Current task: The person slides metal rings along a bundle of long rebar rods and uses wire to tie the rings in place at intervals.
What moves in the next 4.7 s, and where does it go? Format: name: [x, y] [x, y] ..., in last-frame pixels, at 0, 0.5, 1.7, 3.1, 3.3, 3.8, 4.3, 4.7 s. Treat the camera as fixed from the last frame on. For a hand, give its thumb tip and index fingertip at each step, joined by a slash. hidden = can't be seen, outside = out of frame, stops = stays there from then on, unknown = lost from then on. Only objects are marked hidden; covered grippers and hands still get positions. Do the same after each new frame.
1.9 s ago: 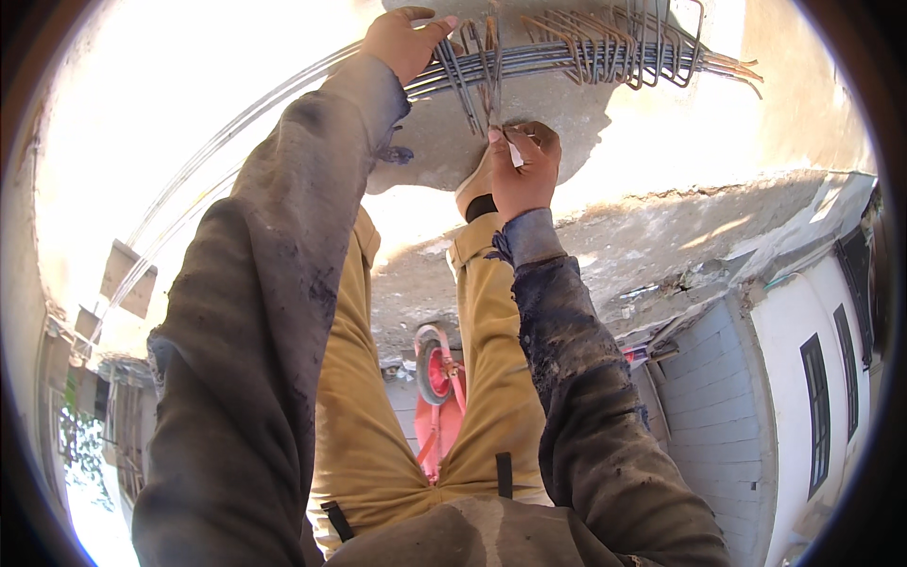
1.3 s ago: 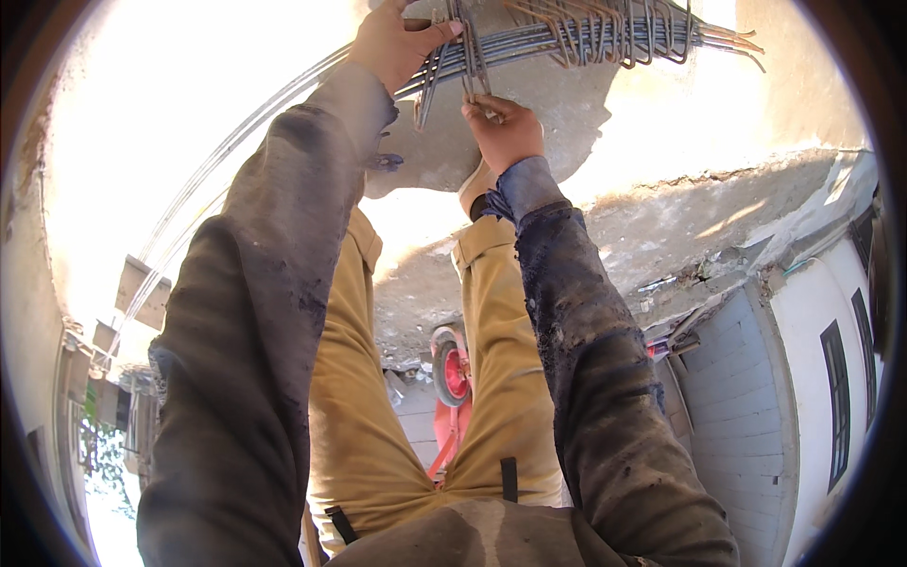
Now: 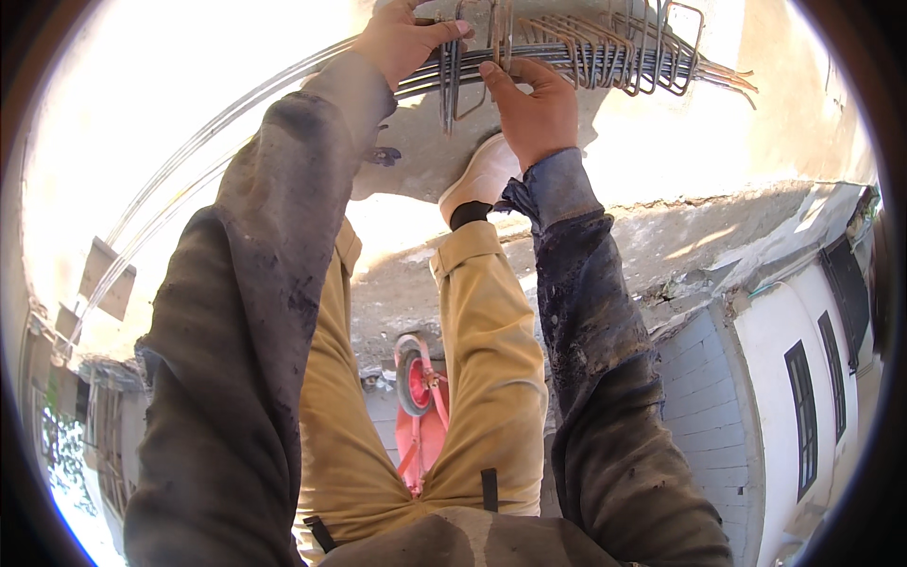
bunch of rectangular steel rings: [453, 68] [431, 64] [442, 61] [436, 61] [440, 60] [444, 64] [444, 68] [451, 64]
left hand: [461, 25]/[442, 1] [429, 10]/outside outside outside outside [487, 20]/outside [483, 41]/outside [481, 38]/outside
right hand: [485, 72]/[494, 70] [516, 73]/[514, 68] outside/[482, 5] [452, 40]/[468, 28] [454, 58]/[475, 37] [491, 23]/[496, 11] [480, 2]/[486, 8] [579, 14]/[596, 7]

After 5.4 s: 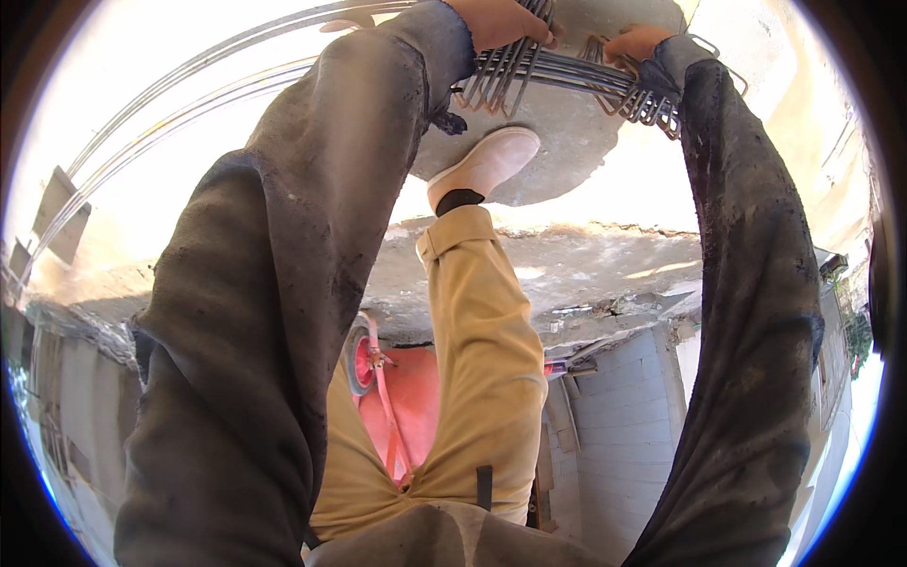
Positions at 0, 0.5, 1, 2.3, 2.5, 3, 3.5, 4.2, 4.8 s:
bunch of rectangular steel rings: [507, 60] [507, 59] [508, 59] [499, 56] [488, 53] [463, 53] [433, 48] [492, 51] [508, 54]
bunch of rectangular steel rings: [624, 78] [626, 58] [576, 62] [568, 60] [571, 60] [560, 60] [563, 59] [566, 69] [566, 58]
left hand: [554, 38]/outside [552, 33]/outside [579, 43]/outside [538, 27]/outside [517, 21]/outside [491, 15]/outside [464, 11]/outside [557, 17]/outside [551, 20]/outside
right hand: [613, 56]/[618, 54] [622, 83]/[632, 76] [535, 78]/[583, 52] [527, 94]/[571, 73] [524, 88]/[570, 87] [513, 85]/[509, 77] [500, 72]/[497, 69] [584, 110]/[587, 100] [585, 85]/[596, 75]

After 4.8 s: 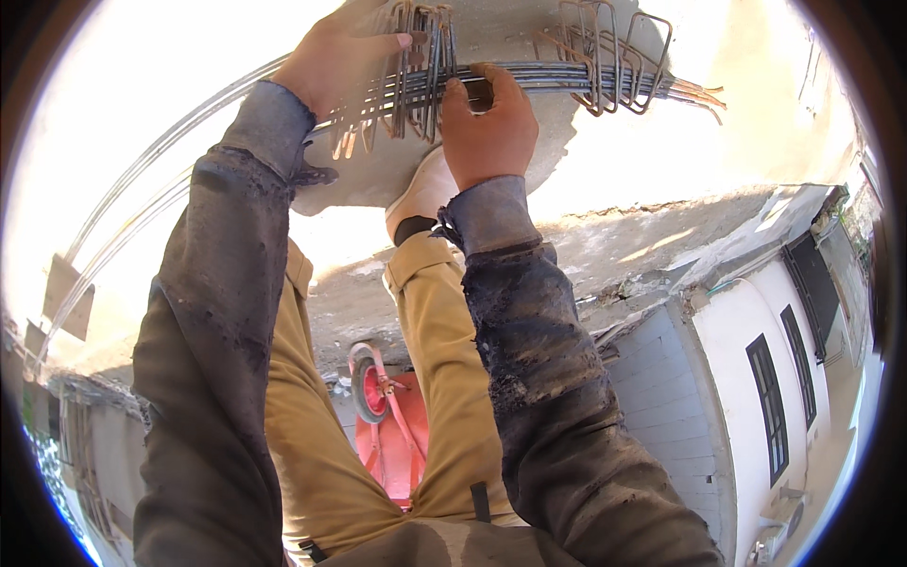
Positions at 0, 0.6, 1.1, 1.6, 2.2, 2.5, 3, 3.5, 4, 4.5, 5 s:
bunch of rectangular steel rings: [371, 92] [365, 87] [361, 85] [361, 85] [361, 85] [361, 85] [359, 94] [358, 90] [344, 94] stops
left hand: [406, 39]/outside [376, 65]/[342, 22] [342, 111]/[305, 64] [396, 239]/[388, 209] [387, 231]/[382, 206] [387, 231]/[382, 207] [372, 219]/[368, 196] [345, 197]/[338, 133] [335, 170]/[342, 124] [281, 154]/[302, 142] [317, 163]/[323, 131]
right hand: [469, 89]/[482, 74] [588, 81]/[603, 72] [583, 76]/[593, 81] [553, 83]/[569, 70] [479, 139]/[491, 127] [481, 129]/[498, 118] [377, 123]/[388, 107] [381, 135]/[399, 109] [363, 125]/[390, 106] [344, 120]/[373, 115] [356, 164]/[374, 156]

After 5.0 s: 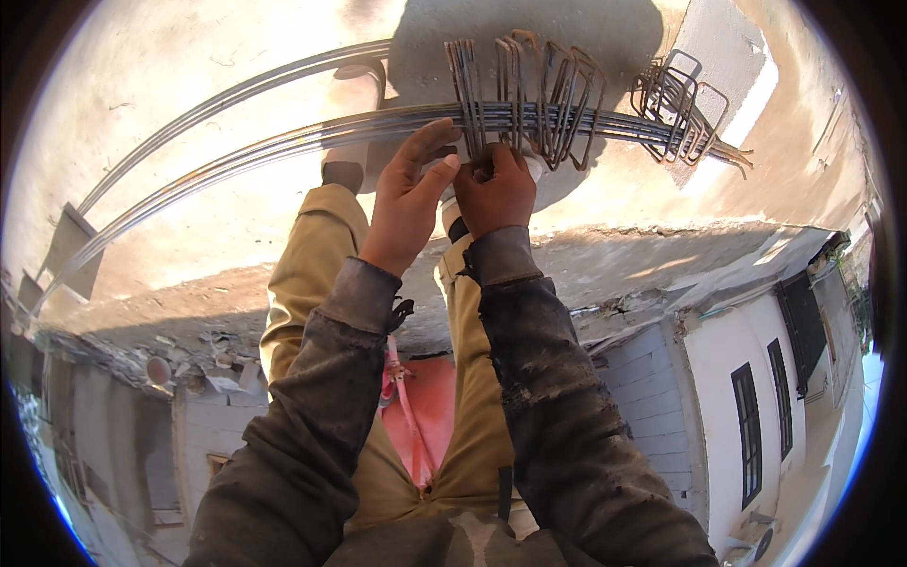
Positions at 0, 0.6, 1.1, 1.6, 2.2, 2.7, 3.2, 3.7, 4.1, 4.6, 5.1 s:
small bunch of rectangular steel rings: [666, 105] [666, 105] [666, 105] [666, 105] [665, 109] [651, 114] [650, 116] [650, 116] [661, 116] [656, 114] [650, 113]
left hand: [447, 158]/[450, 128] [468, 176]/[468, 143] [482, 175]/[486, 150] [390, 145]/[411, 155] [404, 148]/[420, 150] [412, 150]/[425, 148] [419, 152]/[427, 149] [420, 152]/[429, 151] [423, 154]/[432, 153] [425, 158]/[433, 157] unknown
right hand: [466, 163]/[480, 160] [449, 170]/[465, 150] [502, 174]/[516, 163] [688, 136]/[695, 137] [653, 131]/[673, 127] [623, 141]/[636, 135] [681, 125]/[699, 118] [681, 140]/[693, 131] [647, 159]/[655, 148] [655, 141]/[651, 137] [643, 147]/[635, 141]

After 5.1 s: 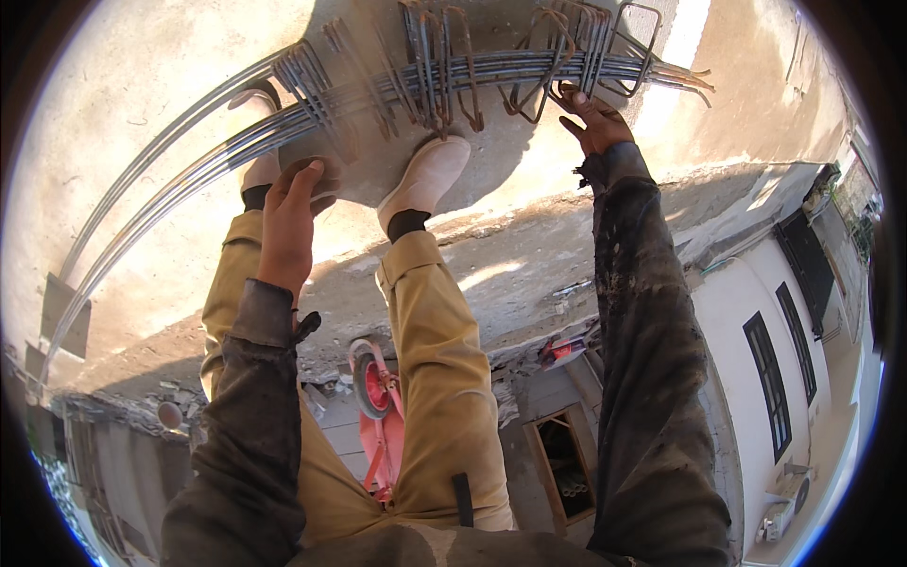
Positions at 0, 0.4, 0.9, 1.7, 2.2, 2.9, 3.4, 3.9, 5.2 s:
small bunch of rectangular steel rings: [578, 54] [578, 54] [575, 57] [575, 57] [575, 57] [575, 57] [567, 57] [590, 56] [574, 74]
single rectangular steel ring: [631, 50] [631, 50] [636, 49] [631, 76] [632, 56] [608, 64] stops
right hand: [577, 94]/[569, 90] [580, 94]/[578, 90] [633, 70]/[644, 72] [643, 87]/[645, 84] [645, 74]/[651, 70] [599, 105]/[605, 93] [536, 126]/[536, 118] [519, 123]/[528, 105] [456, 118]/[456, 100]

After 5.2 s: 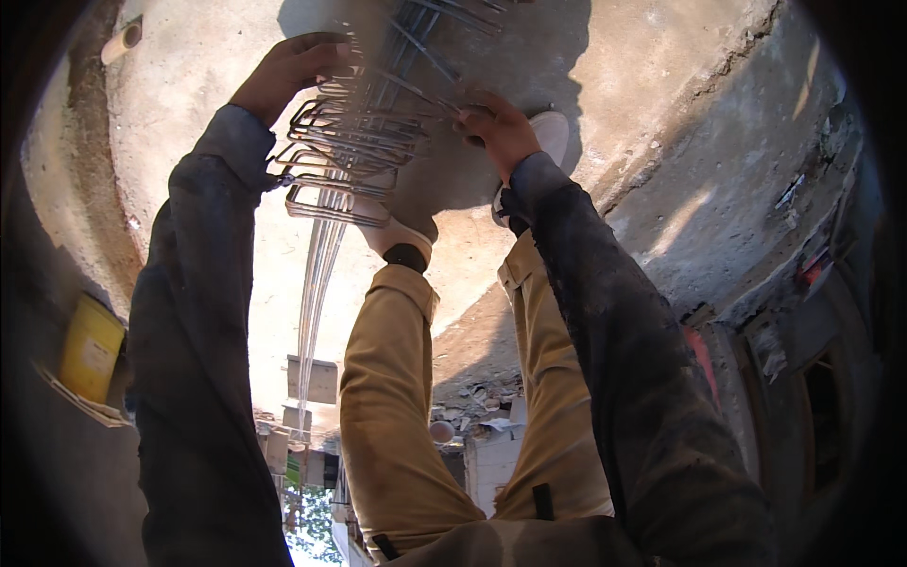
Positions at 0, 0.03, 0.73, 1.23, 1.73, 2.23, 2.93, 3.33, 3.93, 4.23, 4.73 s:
small bunch of rectangular steel rings: [453, 17] [453, 17] [453, 17] [453, 17] outside outside outside outside [437, 0] outside outside
left hand: [336, 48]/[350, 43] [337, 49]/[353, 44] [327, 25]/[342, 23] outside outside outside outside outside outside outside outside
right hand: [468, 113]/[466, 93] [470, 112]/[467, 94] [511, 100]/[506, 92] outside outside outside outside outside [538, 32]/[531, 27] [515, 26]/[519, 23] outside

